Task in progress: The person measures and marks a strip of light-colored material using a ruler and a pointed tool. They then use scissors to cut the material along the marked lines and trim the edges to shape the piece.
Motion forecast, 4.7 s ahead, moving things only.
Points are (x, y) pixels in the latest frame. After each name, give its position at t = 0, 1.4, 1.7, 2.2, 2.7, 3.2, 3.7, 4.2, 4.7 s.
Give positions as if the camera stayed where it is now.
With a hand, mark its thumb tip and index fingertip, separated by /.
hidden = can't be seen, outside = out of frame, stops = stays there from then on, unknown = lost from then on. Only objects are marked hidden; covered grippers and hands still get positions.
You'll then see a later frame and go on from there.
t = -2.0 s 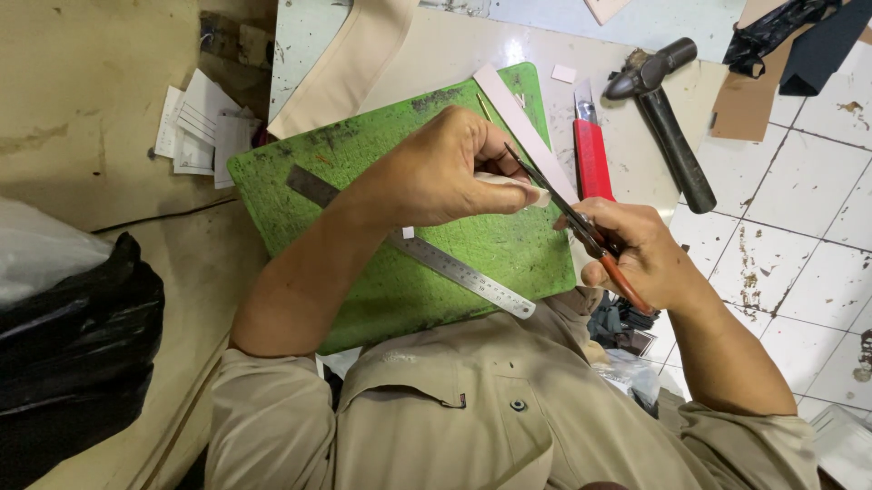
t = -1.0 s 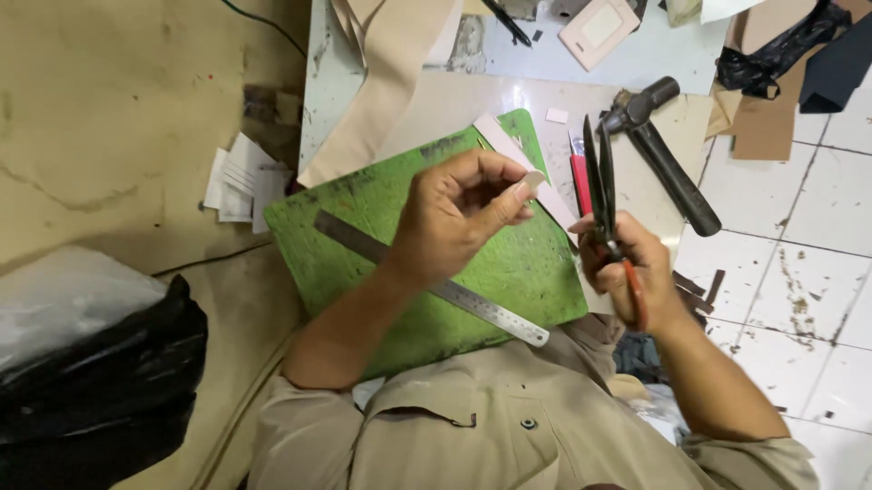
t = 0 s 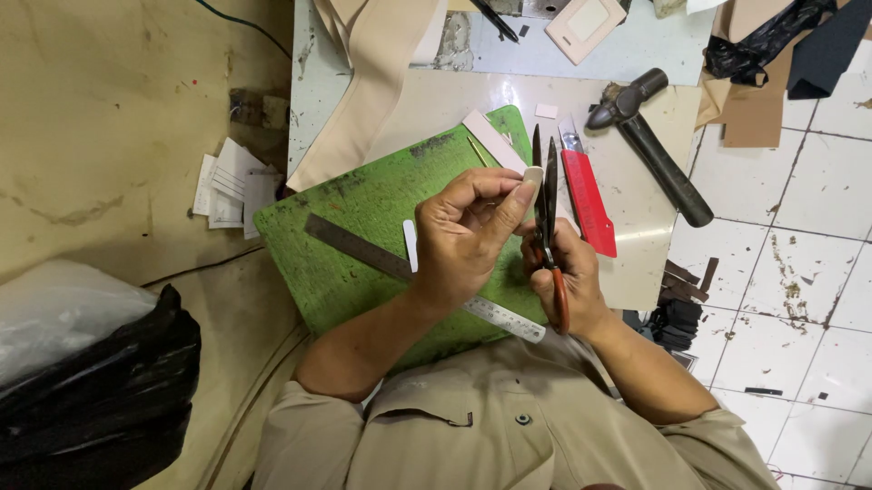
scissors with orange-red handles: (546, 237) (547, 236) (547, 235) (565, 237) (554, 248) (554, 247) (552, 244) (572, 245) (582, 234)
narrow beige strip of material: (530, 180) (527, 181) (526, 181) (524, 184) (531, 188) (534, 187) (534, 185) (525, 198) (517, 216)
left hand: (529, 192)/(523, 190) (526, 193)/(522, 192) (525, 194)/(521, 191) (527, 192)/(524, 192) (529, 197)/(528, 192) (529, 195)/(529, 193) (532, 192)/(529, 191) (522, 205)/(521, 200) (513, 216)/(520, 211)
right hand: (536, 276)/(521, 235) (537, 276)/(522, 237) (536, 273)/(522, 236) (552, 265)/(534, 239) (545, 281)/(524, 249) (542, 281)/(523, 248) (537, 279)/(522, 247) (567, 278)/(539, 246) (574, 265)/(549, 238)

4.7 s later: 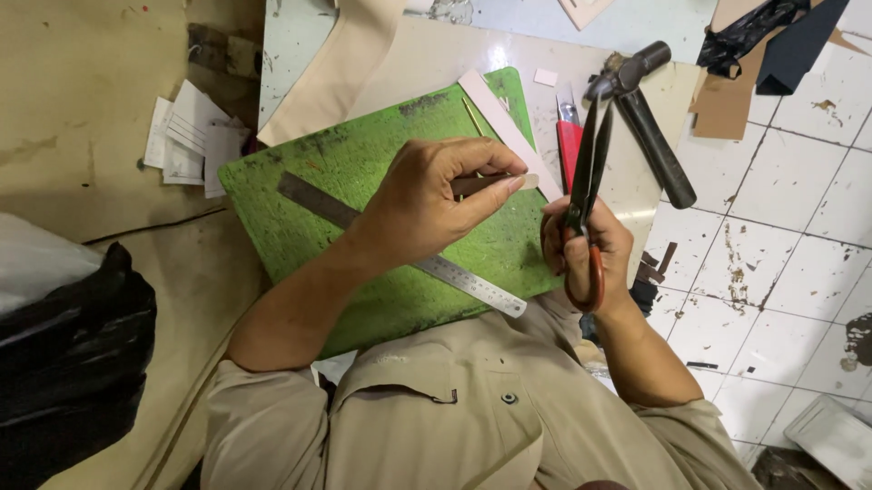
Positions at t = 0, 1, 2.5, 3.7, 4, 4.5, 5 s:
scissors with orange-red handles: (580, 207) (620, 186) (548, 179) (554, 184) (555, 188) (568, 188) (558, 209)
narrow beige strip of material: (522, 182) (474, 178) (543, 138) (544, 142) (543, 144) (538, 142) (502, 164)
left hand: (518, 182)/(526, 176) (416, 159)/(403, 155) (542, 147)/(537, 134) (540, 148)/(541, 133) (539, 146)/(541, 134) (531, 144)/(539, 129) (528, 159)/(525, 142)
right hand: (572, 238)/(544, 210) (560, 207)/(579, 194) (540, 214)/(528, 141) (552, 218)/(530, 175) (550, 224)/(534, 193) (568, 226)/(536, 191) (555, 254)/(527, 199)

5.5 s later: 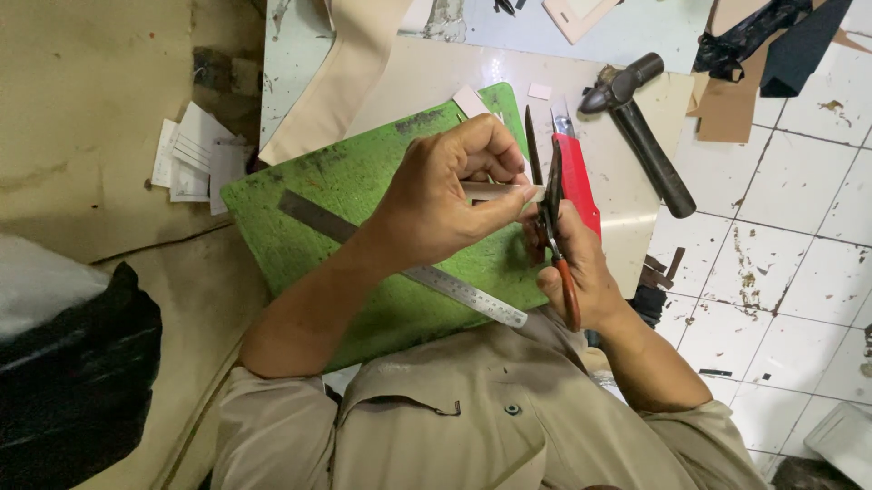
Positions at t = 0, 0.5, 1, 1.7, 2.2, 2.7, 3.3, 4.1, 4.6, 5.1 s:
scissors with orange-red handles: (550, 229) (551, 230) (558, 231) (558, 230) (583, 213) (559, 217) (548, 219) (549, 219) (551, 230) (559, 234)
narrow beige strip of material: (499, 192) (498, 191) (499, 189) (494, 188) (492, 168) (536, 159) (543, 169) (540, 171) (537, 179) (532, 192)
left hand: (523, 191)/(521, 169) (522, 192)/(517, 174) (514, 197)/(501, 178) (523, 206)/(492, 137) (536, 178)/(497, 117) (538, 172)/(527, 166) (548, 185)/(534, 182) (544, 187)/(532, 186) (537, 188)/(527, 186) (528, 200)/(518, 202)
right hand: (544, 280)/(521, 219) (545, 276)/(523, 220) (552, 279)/(533, 230) (563, 274)/(537, 238) (591, 255)/(558, 227) (552, 262)/(522, 212) (538, 263)/(521, 230) (536, 258)/(523, 239) (549, 278)/(515, 225) (549, 285)/(529, 232)

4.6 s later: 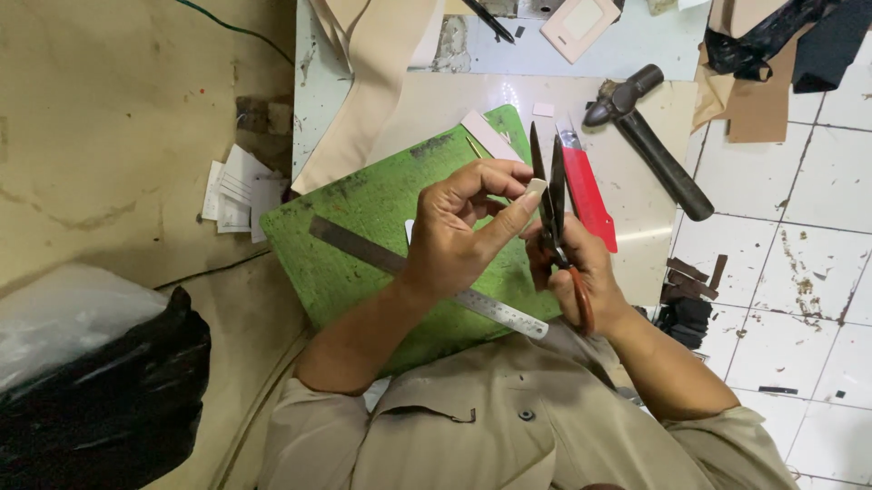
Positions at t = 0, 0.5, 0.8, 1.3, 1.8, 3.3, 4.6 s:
scissors with orange-red handles: (557, 237) (565, 241) (567, 243) (570, 240) (571, 254) (572, 267) (569, 263)
narrow beige strip of material: (534, 189) (530, 201) (530, 204) (522, 210) (512, 223) (500, 238) (499, 236)
left hand: (535, 197)/(526, 196) (527, 209)/(518, 211) (528, 214)/(521, 212) (517, 218)/(509, 215) (510, 231)/(508, 226) (500, 243)/(476, 245) (498, 241)/(474, 243)
right hand: (557, 282)/(525, 235) (557, 289)/(539, 240) (559, 291)/(544, 244) (565, 290)/(551, 243) (568, 308)/(553, 256) (581, 316)/(561, 274) (578, 313)/(559, 273)

